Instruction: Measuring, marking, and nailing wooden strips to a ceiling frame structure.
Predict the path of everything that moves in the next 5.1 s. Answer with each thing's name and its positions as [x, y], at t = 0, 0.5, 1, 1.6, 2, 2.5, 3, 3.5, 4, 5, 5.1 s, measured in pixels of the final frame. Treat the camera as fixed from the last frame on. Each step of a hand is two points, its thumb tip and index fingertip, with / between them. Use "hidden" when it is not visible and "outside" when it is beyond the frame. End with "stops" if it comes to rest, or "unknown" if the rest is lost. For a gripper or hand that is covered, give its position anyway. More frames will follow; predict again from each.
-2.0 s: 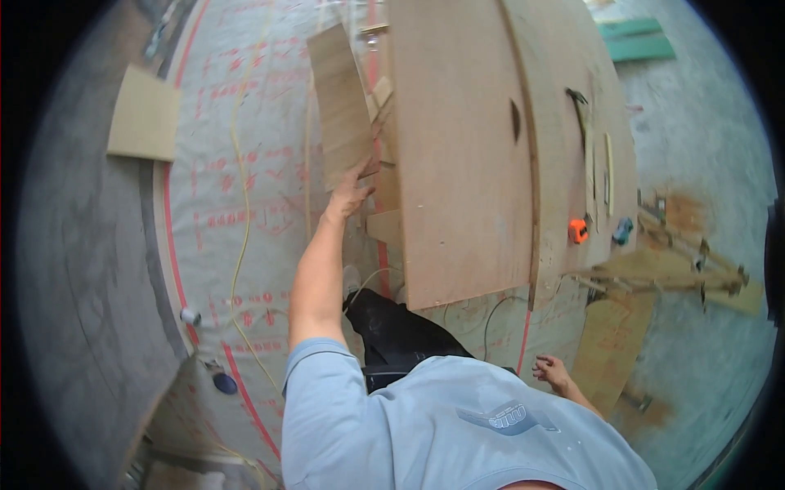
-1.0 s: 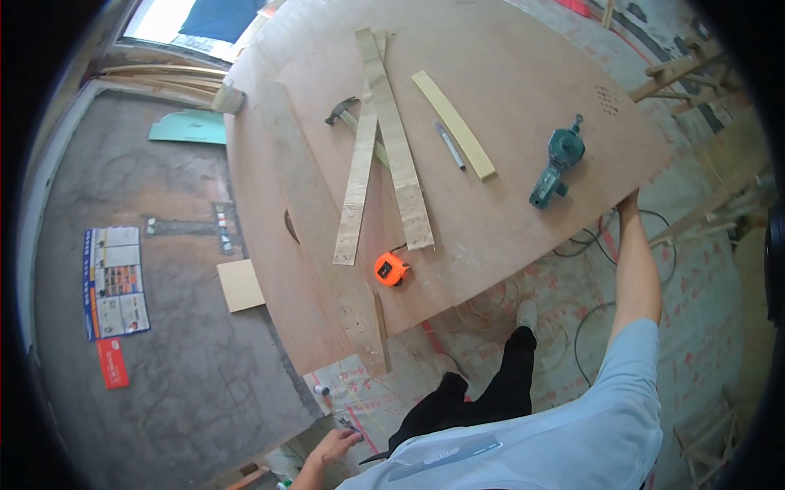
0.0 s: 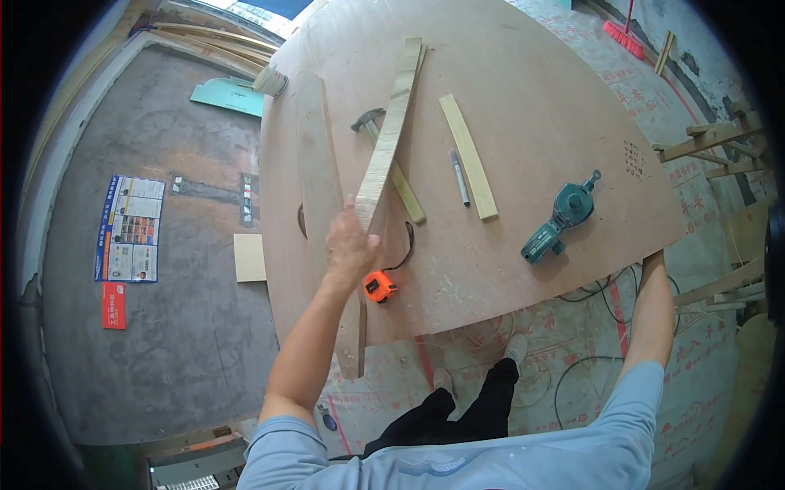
long thin plywood strip: [391, 129] [388, 149] [388, 273] [358, 329] [340, 338] [326, 329] [342, 263] [346, 262] [328, 269] [324, 289] [320, 294]
long thin plywood strip: [395, 138] [393, 156] [393, 281] [357, 337] [341, 345] [333, 333] [350, 264] [356, 255] [342, 267] stops
short pale wooden stick: [470, 156] [470, 156] [478, 150] [360, 375] [362, 383] [376, 329] [391, 208] [381, 278] [381, 231] [361, 360] [362, 369]
left hand: [372, 237]/[351, 198] [374, 253]/[358, 232] [369, 376]/[375, 356] [342, 416]/[354, 397] [328, 416]/[341, 400] [321, 420]/[336, 401] [343, 349]/[358, 337] [358, 358]/[364, 342] [318, 346]/[333, 335] [330, 402]/[339, 383] [323, 407]/[333, 387]
right hand: [645, 212]/[655, 200] [698, 268]/[703, 261] [497, 204]/[514, 184] [410, 418]/[419, 414] [413, 406]/[420, 399] [429, 349]/[438, 338] [431, 248]/[442, 256] [426, 296]/[441, 293] [427, 269]/[441, 279] [416, 338]/[422, 330] [413, 345]/[418, 335]

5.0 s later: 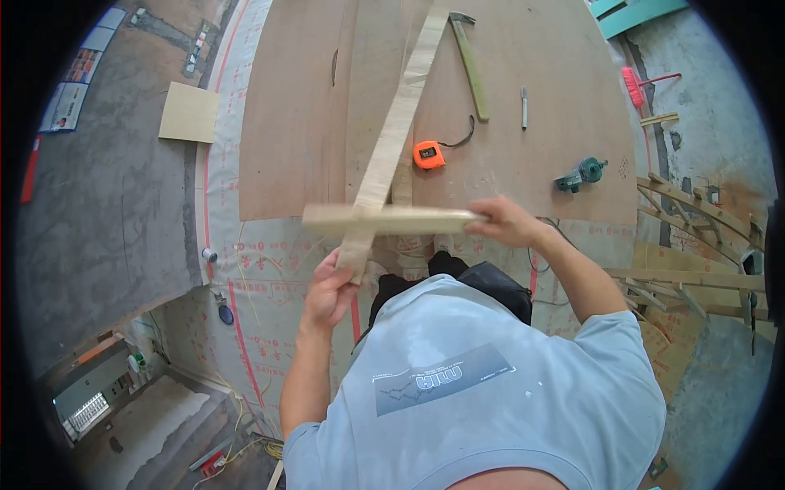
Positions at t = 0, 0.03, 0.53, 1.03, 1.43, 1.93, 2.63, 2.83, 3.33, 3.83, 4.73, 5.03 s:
long thin plywood strip: [395, 132] [390, 136] [364, 179] [364, 170] [365, 165] [362, 176] [363, 160] [365, 156] [382, 149] [352, 216] [149, 265] [161, 227]
short pale wooden stick: [392, 220] [393, 231] [398, 166] [397, 179] [440, 71] [395, 171] [400, 220] [418, 200] [550, 87] [519, 98] stops
left hand: [357, 265]/[361, 244] [346, 271]/[352, 248] [313, 305]/[322, 287] [306, 309]/[314, 291] [307, 306]/[313, 288] [301, 284]/[321, 276] [343, 277]/[341, 245] [337, 281]/[337, 247] [365, 248]/[371, 232] [350, 334]/[351, 295] [231, 367]/[236, 362] [193, 308]/[178, 300]
right hand: [474, 210]/[473, 205] [469, 215]/[468, 209] [464, 163]/[467, 160] [462, 163]/[465, 159] [471, 109]/[480, 112] [450, 196]/[459, 194] [462, 251]/[465, 250] [484, 225]/[490, 226] [536, 124]/[530, 119] [523, 104]/[509, 101] [166, 304]/[166, 304] [162, 270]/[166, 267]

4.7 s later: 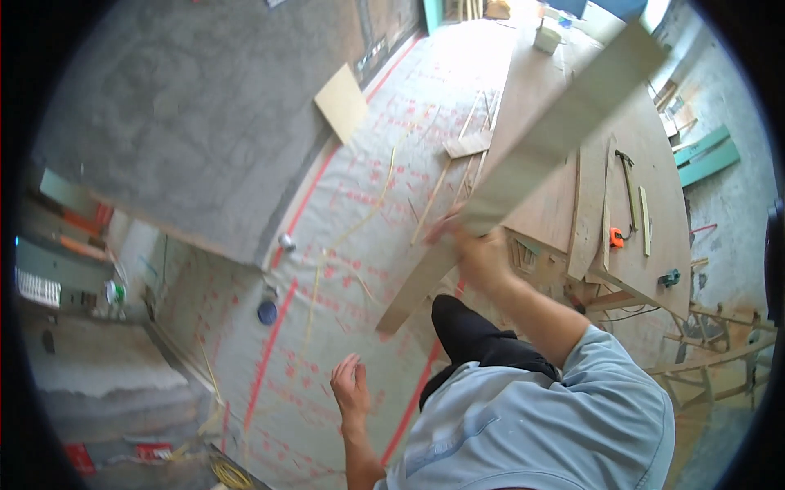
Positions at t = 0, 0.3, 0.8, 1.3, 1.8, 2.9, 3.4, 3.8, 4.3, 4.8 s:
long thin plywood strip: [527, 169] [386, 158] [370, 113] [371, 48] [435, 22] outside outside outside outside outside
left hand: [364, 364]/[360, 361] [355, 268]/[334, 248] [315, 168]/[319, 164] [344, 68]/[350, 75] [380, 46]/[378, 50] outside outside outside stops
right hand: [449, 223]/[443, 224] [353, 200]/[351, 202] [367, 93]/[372, 97] [365, 36]/[373, 39] [446, 2]/[451, 6] outside outside outside outside/[503, 0] outside

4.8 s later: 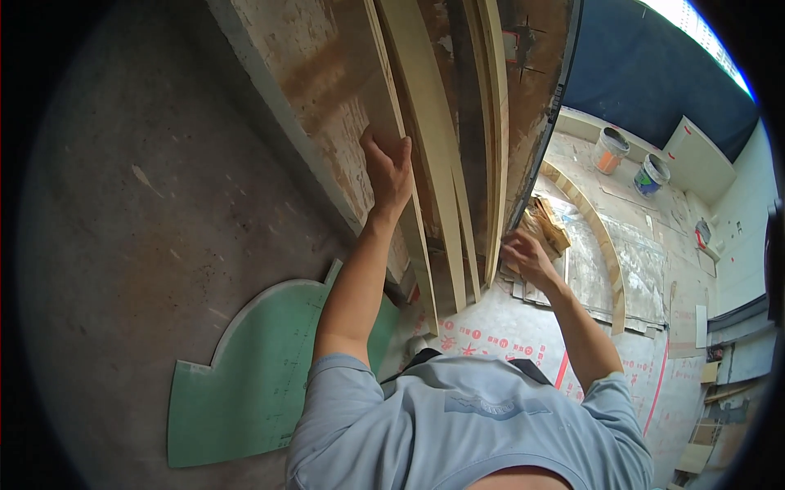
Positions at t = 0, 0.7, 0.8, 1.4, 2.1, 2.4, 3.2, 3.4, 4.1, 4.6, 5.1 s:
long thin plywood strip: [383, 122] [398, 132] [404, 130] [416, 137] [411, 140] [413, 138] [413, 156] [414, 155] [403, 196] [351, 199] [577, 386]
left hand: [410, 141]/[376, 127] [423, 142]/[392, 131] [427, 140]/[395, 128] [441, 173]/[409, 160] [443, 169]/[407, 158] [445, 169]/[410, 157] [446, 204]/[416, 190] [446, 205]/[413, 192] [421, 211]/[394, 202] [416, 273]/[397, 252] [510, 365]/[512, 367]
right hand: [503, 248]/[502, 244] [398, 97]/[382, 100] [398, 97]/[383, 99] [410, 87]/[388, 92] [402, 85]/[385, 86] [397, 90]/[380, 90] [395, 84]/[376, 87] [394, 83]/[377, 88] [413, 196]/[385, 179] [486, 305]/[489, 289] [501, 402]/[512, 400]

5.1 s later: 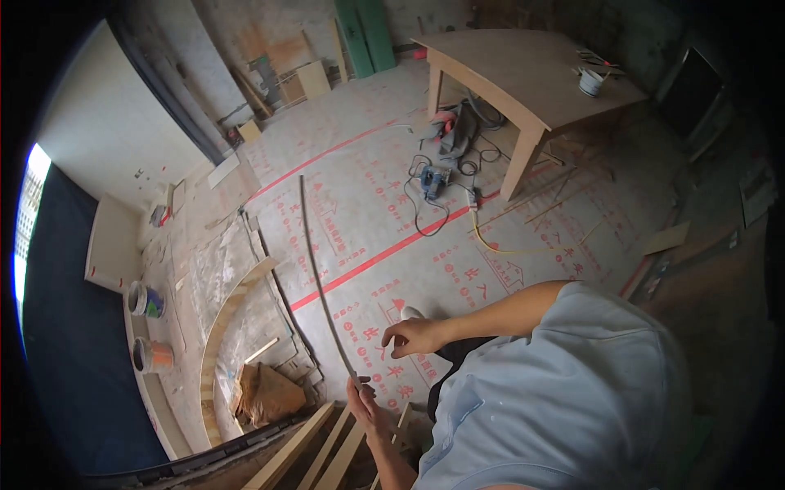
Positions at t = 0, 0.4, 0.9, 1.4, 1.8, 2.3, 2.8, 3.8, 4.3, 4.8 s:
long thin plywood strip: [324, 306] [518, 270] [527, 217] [412, 128] [394, 80] [386, 29] [433, 0] [441, 48] [452, 33] [486, 6]
bundle of short plywood strips: hidden hidden hidden hidden hidden [444, 36] [444, 36] [444, 36] [445, 40] [485, 3]
left hand: [363, 388]/[364, 377] [490, 320]/[491, 333] [498, 252]/[497, 275] [372, 169]/[379, 187] [341, 115]/[346, 129] [341, 55]/[343, 56] [362, 37]/[359, 39] [439, 34]/[441, 35] [440, 40]/[440, 41] [474, 4]/[479, 8]
right hand: [397, 360]/[388, 347] [504, 283]/[503, 281] [521, 215]/[517, 220] [420, 114]/[422, 116] [410, 62]/[411, 67] [367, 25]/[371, 27] [423, 5]/[423, 6] [429, 38]/[441, 43] [447, 25]/[455, 28] [481, 5]/[484, 8]

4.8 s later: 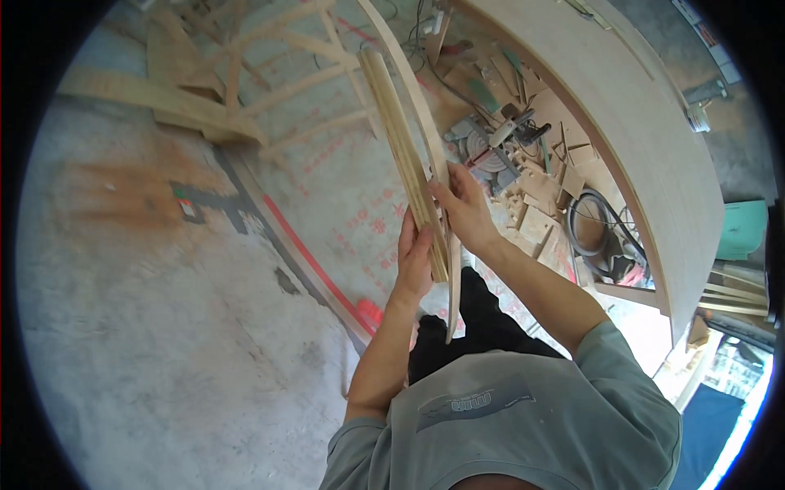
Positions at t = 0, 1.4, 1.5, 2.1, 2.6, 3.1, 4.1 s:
long thin plywood strip: [437, 159] [485, 35] [479, 24] [465, 22] [467, 47] [432, 31] [401, 107]
bundle of short plywood strips: [404, 159] [483, 7] outside outside [454, 19] [409, 10] hidden
left hand: [428, 226]/[423, 198] [494, 110]/[467, 54] [495, 100]/[466, 48] [488, 89]/[461, 56] [511, 140]/[459, 62] [489, 134]/[424, 53] [410, 108]/[425, 72]
right hand: [433, 185]/[433, 172] [492, 51]/[467, 41] [483, 43]/[463, 26] [468, 57]/[457, 16] [468, 62]/[449, 22] [429, 44]/[426, 12] [342, 36]/[349, 46]

